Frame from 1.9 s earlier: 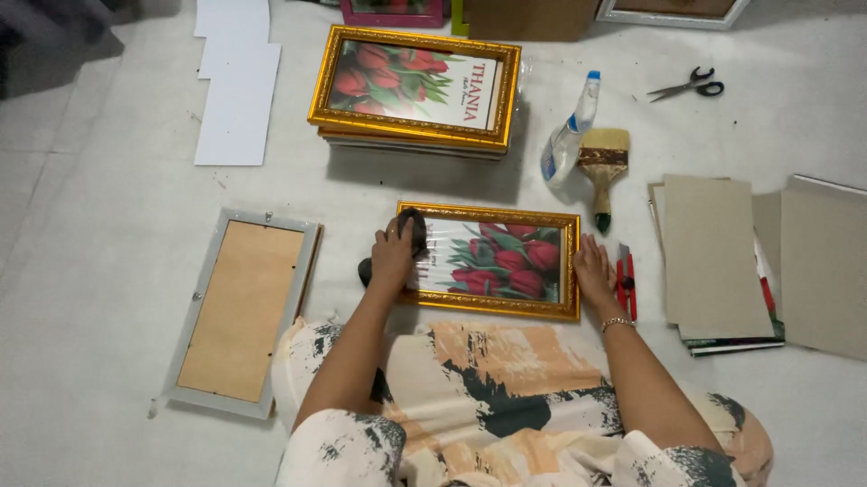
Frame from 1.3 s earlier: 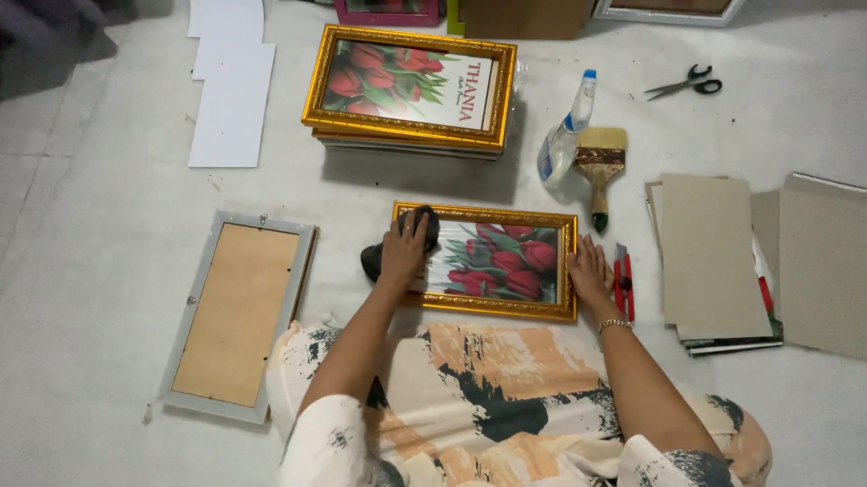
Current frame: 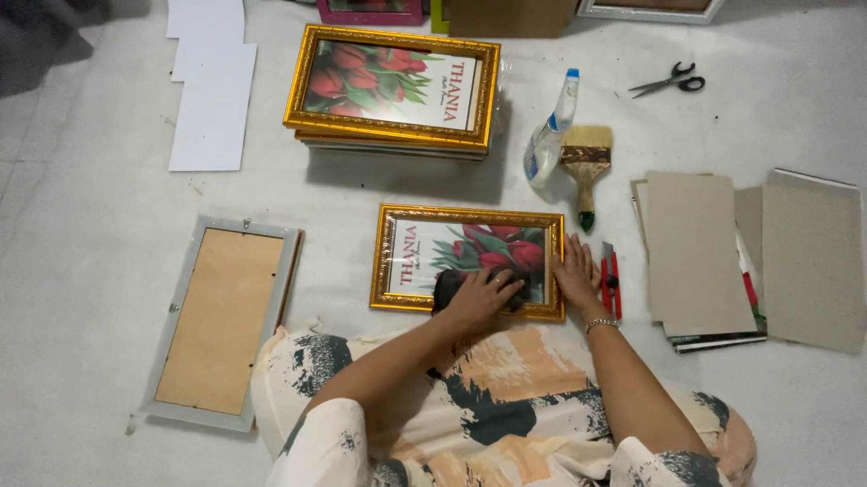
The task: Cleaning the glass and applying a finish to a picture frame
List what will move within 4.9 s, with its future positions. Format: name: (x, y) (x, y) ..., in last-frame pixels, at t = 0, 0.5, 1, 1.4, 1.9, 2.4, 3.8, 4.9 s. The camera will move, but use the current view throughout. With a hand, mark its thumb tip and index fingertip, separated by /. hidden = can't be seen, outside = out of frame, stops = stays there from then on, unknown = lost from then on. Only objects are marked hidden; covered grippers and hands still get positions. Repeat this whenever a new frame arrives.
black wiping cloth: (474, 291) (497, 265) (519, 243) (514, 281) (477, 229) (448, 284) (394, 272) (392, 228)
left hand: (511, 305)/(523, 279) (531, 271)/(543, 248) (547, 245)/(562, 223) (545, 293)/(560, 267) (499, 226)/(515, 206) (475, 299)/(489, 268) (415, 275)/(415, 244) (411, 228)/(398, 202)
right hand: (553, 248)/(565, 232) (563, 249)/(569, 231) (589, 256)/(586, 241) (568, 246)/(575, 229) (560, 249)/(572, 230) (558, 248)/(569, 230) (558, 251)/(568, 237) (548, 288)/(566, 264)

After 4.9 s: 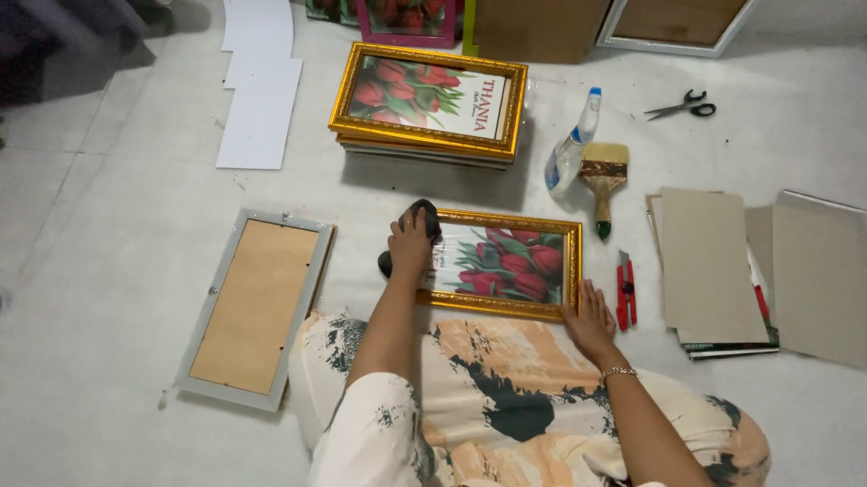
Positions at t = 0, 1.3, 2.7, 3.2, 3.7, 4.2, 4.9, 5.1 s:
black wiping cloth: (413, 235) (506, 305) (558, 295) (504, 246) (411, 242) (555, 257) (418, 254) (414, 299)
left hand: (432, 237)/(420, 211) (404, 257)/(370, 246) (399, 260)/(354, 259) (399, 265)/(359, 261) (400, 265)/(359, 260) (399, 265)/(359, 261) (389, 254)/(360, 262) (387, 250)/(360, 260)
right hand: (564, 298)/(582, 278) (507, 312)/(503, 288) (545, 290)/(563, 270) (492, 254)/(505, 221) (404, 260)/(399, 221) (549, 260)/(560, 231) (419, 272)/(408, 238) (419, 320)/(403, 289)

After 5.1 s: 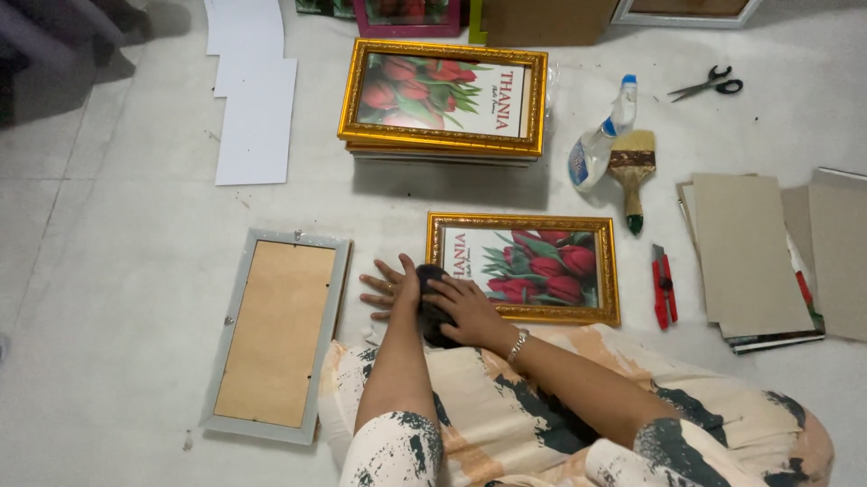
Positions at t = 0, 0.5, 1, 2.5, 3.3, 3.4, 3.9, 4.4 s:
black wiping cloth: (438, 304) (470, 227) (507, 267) (565, 290) (577, 299) (573, 276) (524, 290) (517, 236)
right hand: (444, 325)/(425, 294) (474, 244)/(466, 211) (512, 284)/(497, 250) (570, 305)/(566, 269) (577, 315)/(582, 280) (573, 290)/(580, 256) (524, 306)/(515, 269) (514, 245)/(516, 210)

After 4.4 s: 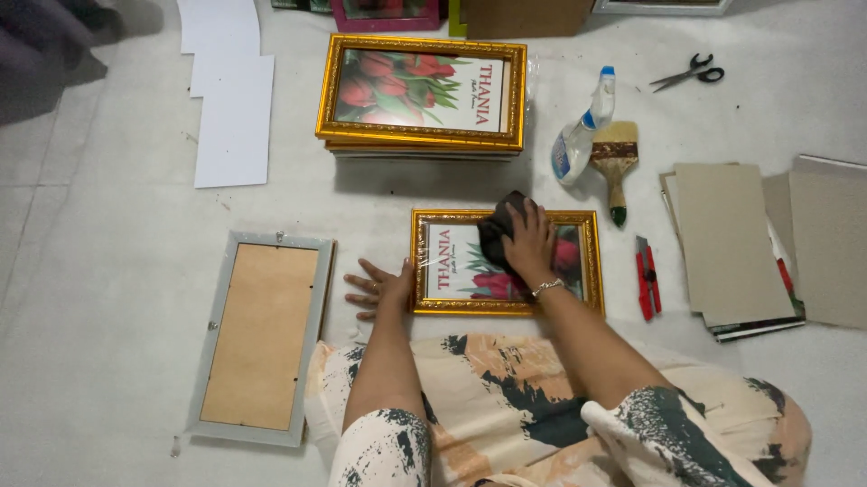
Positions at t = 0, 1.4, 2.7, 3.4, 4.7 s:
black wiping cloth: (505, 233) (436, 265) (452, 256) (579, 277) (580, 289)
left hand: (405, 259)/(358, 263) (392, 252)/(361, 264) stops
right hand: (503, 242)/(503, 207) (438, 272)/(422, 245) (440, 262)/(441, 237) (564, 281)/(569, 256) (567, 293)/(569, 269)

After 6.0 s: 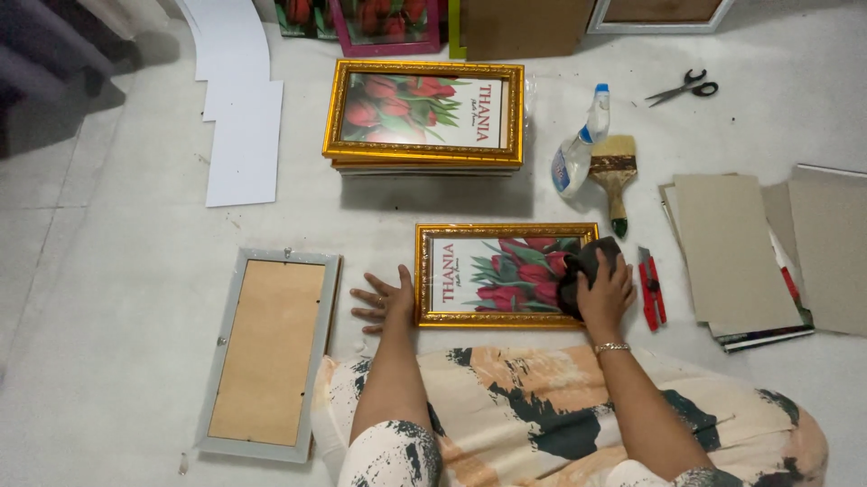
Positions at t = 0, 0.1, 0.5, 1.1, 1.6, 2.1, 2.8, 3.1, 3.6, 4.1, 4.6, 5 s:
black wiping cloth: (587, 276) (575, 274) (443, 293) (455, 247) (561, 243) (588, 268) (542, 289) (457, 277) (455, 299) (581, 301) (443, 311) (471, 314)
right hand: (576, 276)/(592, 250) (560, 273)/(576, 250) (439, 310)/(420, 275) (455, 259)/(443, 225) (554, 250)/(555, 217) (586, 273)/(595, 242) (526, 300)/(526, 266) (449, 285)/(445, 253) (459, 319)/(440, 291) (570, 311)/(576, 285) (436, 335)/(418, 306) (474, 336)/(451, 322)

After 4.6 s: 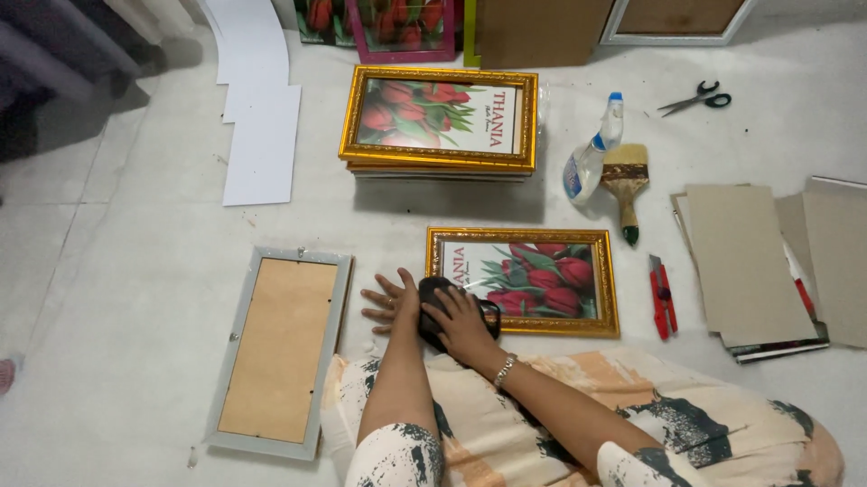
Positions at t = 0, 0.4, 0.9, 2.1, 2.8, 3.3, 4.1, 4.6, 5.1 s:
black wiping cloth: (451, 311) (478, 314) (583, 307) (566, 290) (512, 306) (522, 244) (468, 245) (452, 310) (442, 255)
right hand: (443, 335)/(426, 305) (481, 336)/(458, 322) (589, 322)/(574, 297) (563, 304)/(550, 274) (507, 321)/(491, 300) (517, 249)/(512, 223) (467, 252)/(453, 228) (440, 319)/(425, 308) (424, 265)/(418, 249)

